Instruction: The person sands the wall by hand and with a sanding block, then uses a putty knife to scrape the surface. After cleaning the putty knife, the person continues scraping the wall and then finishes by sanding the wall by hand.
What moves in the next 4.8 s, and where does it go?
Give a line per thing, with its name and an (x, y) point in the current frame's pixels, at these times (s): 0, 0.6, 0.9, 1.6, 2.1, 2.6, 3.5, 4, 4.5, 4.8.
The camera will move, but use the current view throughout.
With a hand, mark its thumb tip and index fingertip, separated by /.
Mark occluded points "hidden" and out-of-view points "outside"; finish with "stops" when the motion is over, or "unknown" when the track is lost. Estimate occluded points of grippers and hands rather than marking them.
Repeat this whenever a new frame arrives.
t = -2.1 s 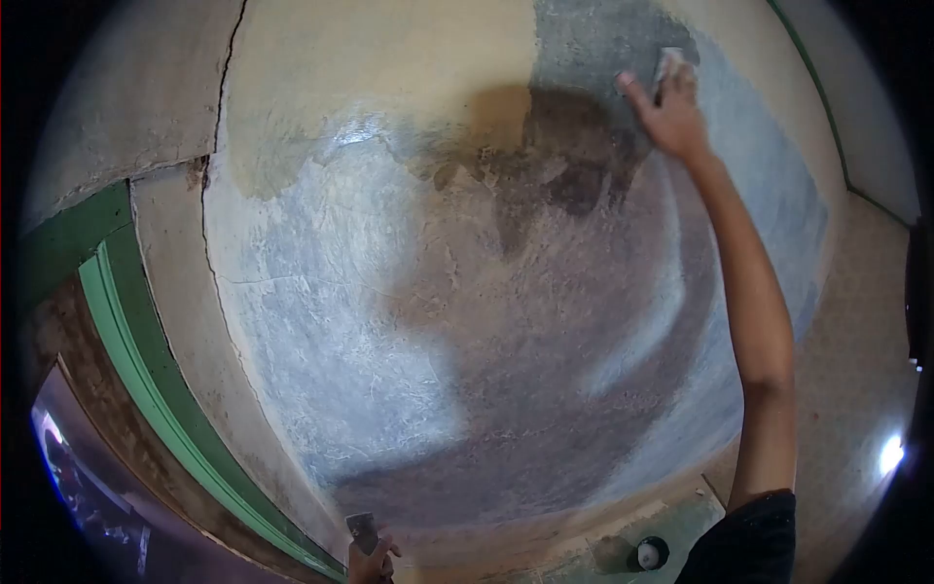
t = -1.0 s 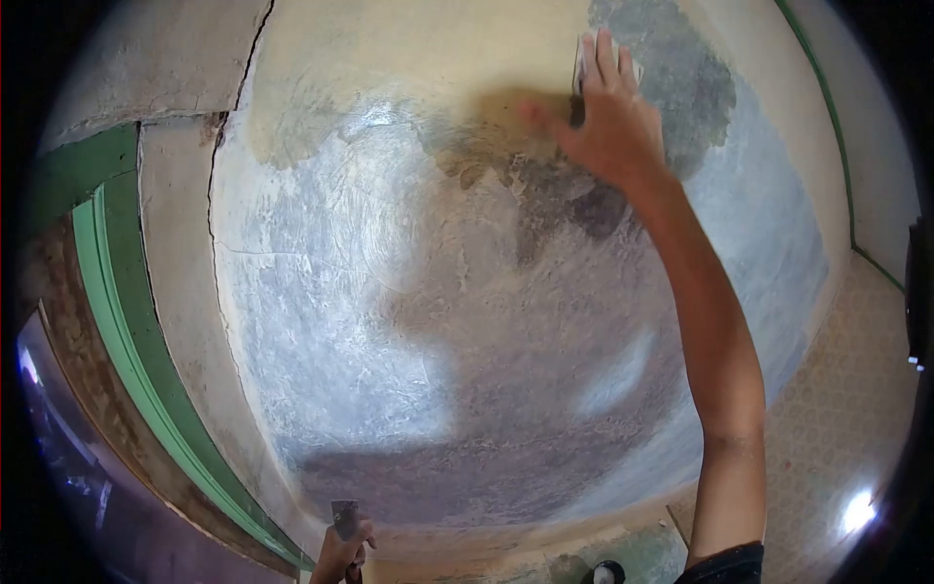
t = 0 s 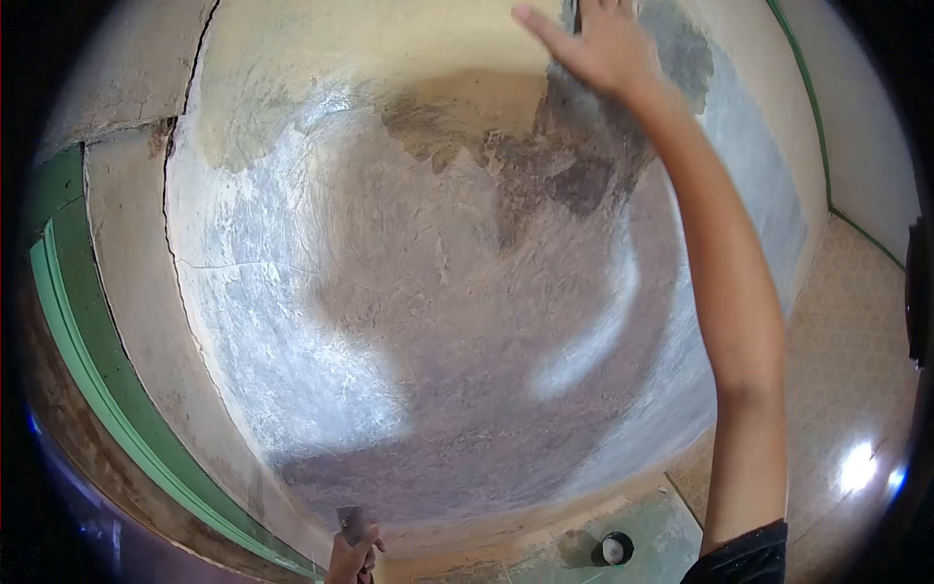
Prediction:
worn piece of sandpaper: (598, 9) outside outside outside outside outside (603, 28) (663, 12) (667, 94) (700, 69)
putty knife with dark handle: (352, 530) (335, 528) (335, 529) (327, 526) (313, 514) (317, 520) (304, 536) (322, 517) (342, 517) (355, 521)
left hand: (374, 534)/(374, 526) (350, 529)/(353, 528) (351, 530)/(356, 532) (341, 529)/(349, 542) (331, 517)/(334, 536) (333, 523)/(337, 538) (319, 536)/(322, 534) (338, 521)/(346, 536) (363, 518)/(365, 520) (371, 520)/(378, 535)
right hand: (529, 13)/outside outside outside outside outside outside (542, 27)/(609, 4) outside/(671, 3) (625, 125)/(673, 82) (672, 74)/(704, 62)

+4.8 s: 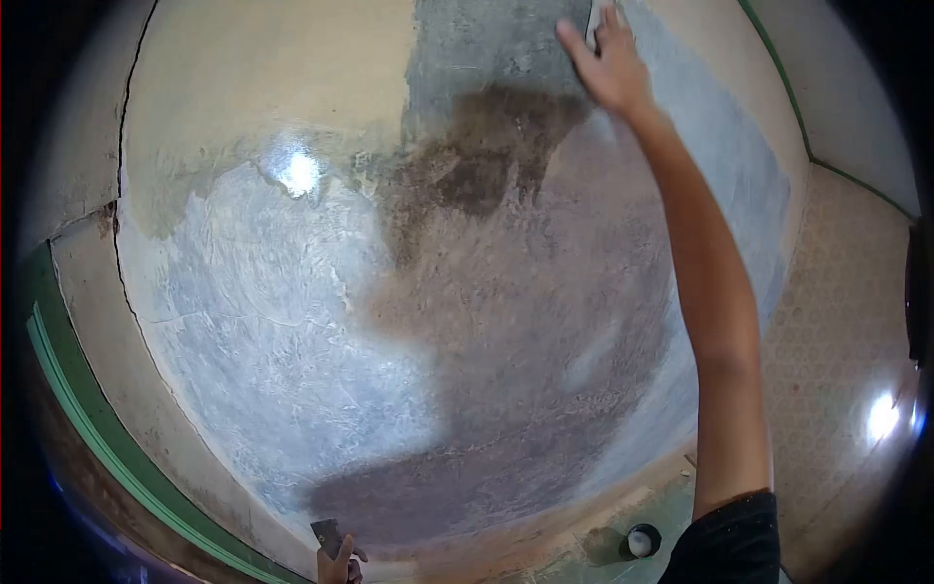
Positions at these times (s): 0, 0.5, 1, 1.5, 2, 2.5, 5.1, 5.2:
worn piece of sandpaper: (601, 23) (596, 10) (573, 37) (537, 3) (468, 0) outside hidden outside
putty knife with dark handle: (330, 542) (353, 536) (333, 552) (404, 527) (398, 513) (364, 524) hidden (336, 549)
left hand: (344, 541)/(355, 555) (373, 536)/(377, 534) (352, 547)/(356, 543) (426, 528)/(427, 524) (426, 516)/(427, 508) (384, 526)/(391, 519) unknown
right hand: (563, 37)/(610, 17) (560, 12)/outside (529, 69)/(575, 14) (489, 26)/outside (433, 37)/outside (426, 28)/outside unknown

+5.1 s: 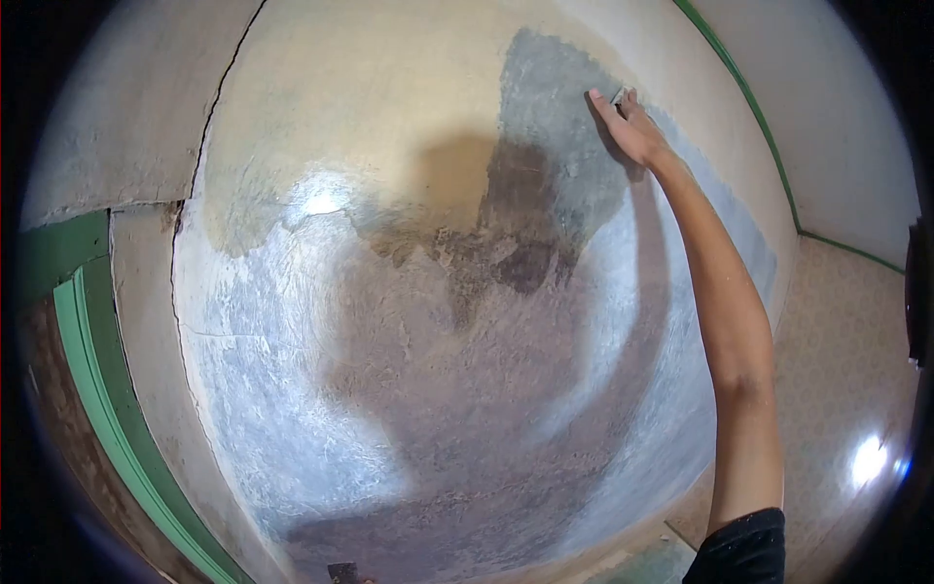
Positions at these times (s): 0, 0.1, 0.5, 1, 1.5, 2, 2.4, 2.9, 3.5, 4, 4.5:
worn piece of sandpaper: hidden (624, 96) (589, 70) (551, 195) (505, 579) (478, 581) outside outside outside outside outside
putty knife with dark handle: hidden (345, 578) outside outside outside outside outside outside outside outside outside

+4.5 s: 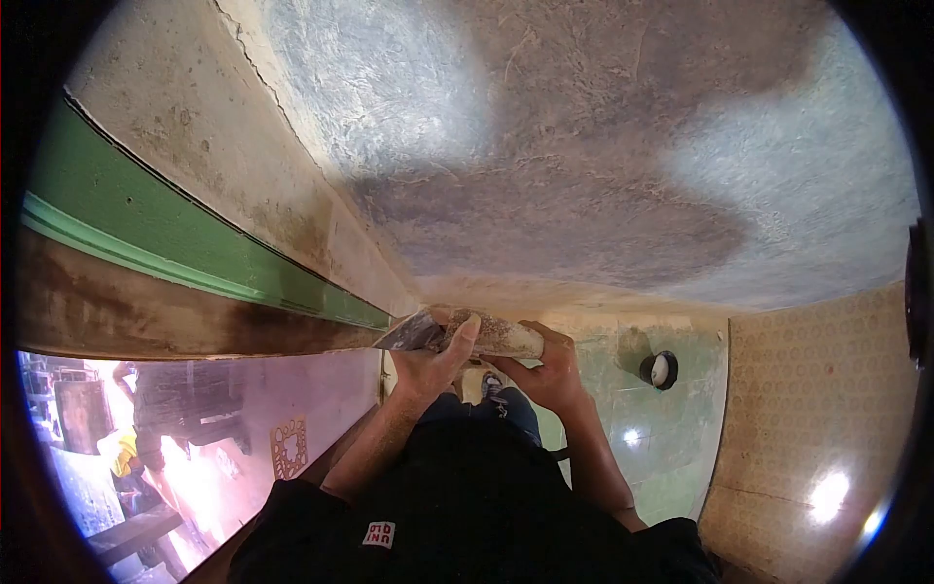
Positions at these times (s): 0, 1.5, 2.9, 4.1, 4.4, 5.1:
worn piece of sandpaper: (493, 334) (412, 235) hidden hidden hidden hidden
putty knife with dark handle: (416, 336) (447, 321) (573, 306) (570, 307) (607, 325) (643, 343)
left hand: (471, 325)/(455, 315) (350, 247)/(390, 230) (593, 357)/(574, 329) (588, 353)/(578, 333) (617, 379)/(611, 356) (643, 395)/(638, 391)
right hand: (494, 355)/(497, 335) (455, 378)/(458, 358) (552, 375)/(562, 338) (586, 393)/(604, 338) (594, 401)/(617, 336) (619, 388)/(615, 355)

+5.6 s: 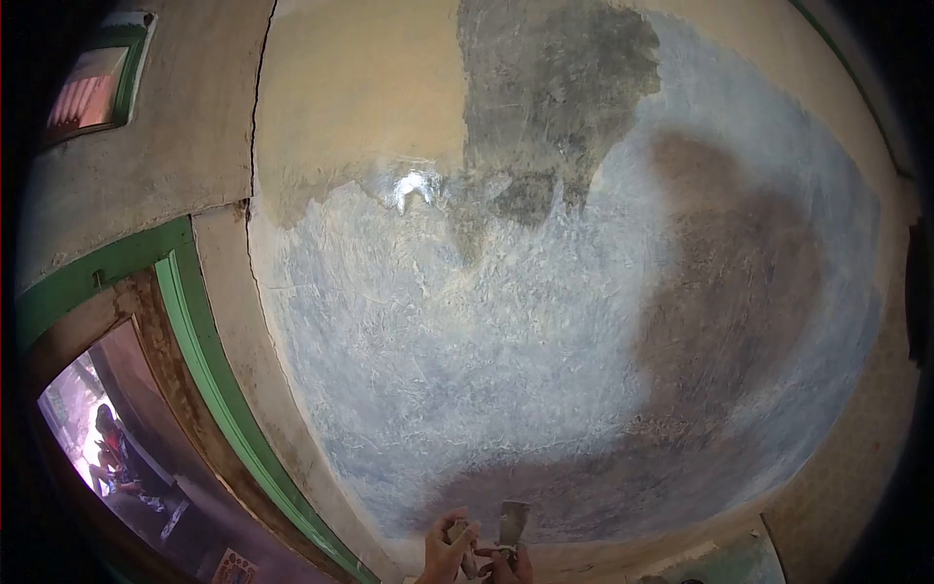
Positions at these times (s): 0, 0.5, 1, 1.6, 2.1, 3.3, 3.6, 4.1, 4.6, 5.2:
worn piece of sandpaper: (461, 540) (474, 524) (477, 535) (476, 482) (461, 486) (467, 504) (460, 498) (420, 394) (529, 32) (600, 50)
putty knife with dark handle: (509, 537) (501, 537) (531, 520) (514, 479) (505, 480) (511, 489) (505, 488) (536, 512) (609, 560) (602, 535)
left hand: (472, 526)/(462, 515) (480, 529)/(476, 507) (488, 537)/(481, 531) (479, 502)/(469, 499) (458, 494)/(461, 478) (461, 557)/(468, 517) (485, 521)/(487, 486) (426, 406)/(429, 388) (519, 65)/(534, 15) (627, 110)/(603, 29)
right hand: (494, 551)/(492, 550) (477, 555)/(490, 547) (492, 542)/(513, 535) (488, 493)/(498, 490) (478, 503)/(492, 492) (476, 507)/(493, 486) (463, 512)/(488, 482) (499, 536)/(518, 521) (584, 571)/(588, 568) (579, 552)/(583, 551)

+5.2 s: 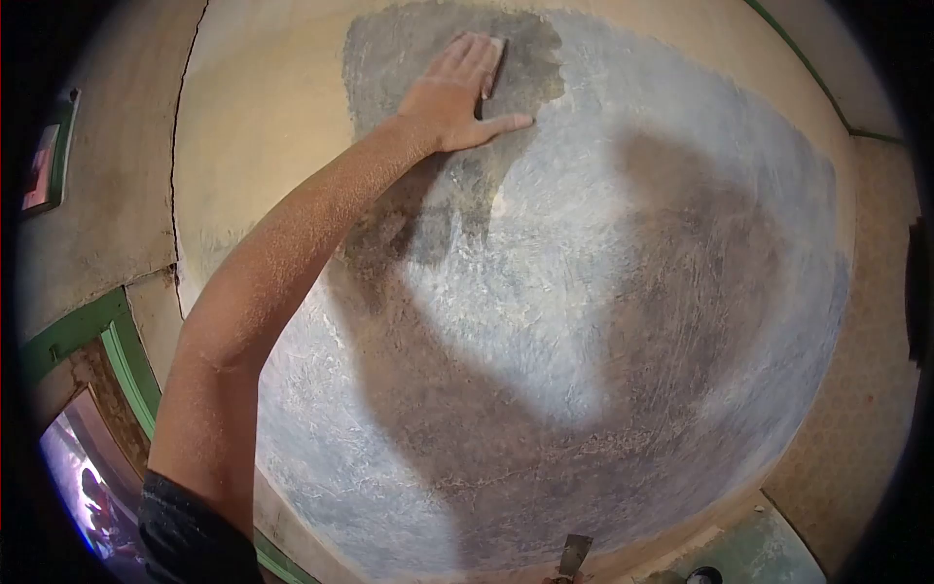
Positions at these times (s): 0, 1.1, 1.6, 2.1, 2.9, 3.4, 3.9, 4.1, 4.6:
worn piece of sandpaper: (487, 61) (392, 13) (421, 42) (455, 80) (462, 114) (402, 46) (503, 89) (433, 25) (406, 44)
putty knife with dark handle: (572, 561) (578, 557) (569, 561) (560, 565) (545, 574) (545, 571) (562, 574) (560, 574) (569, 574)
left hand: (523, 122)/(491, 38) (461, 31)/outside unknown

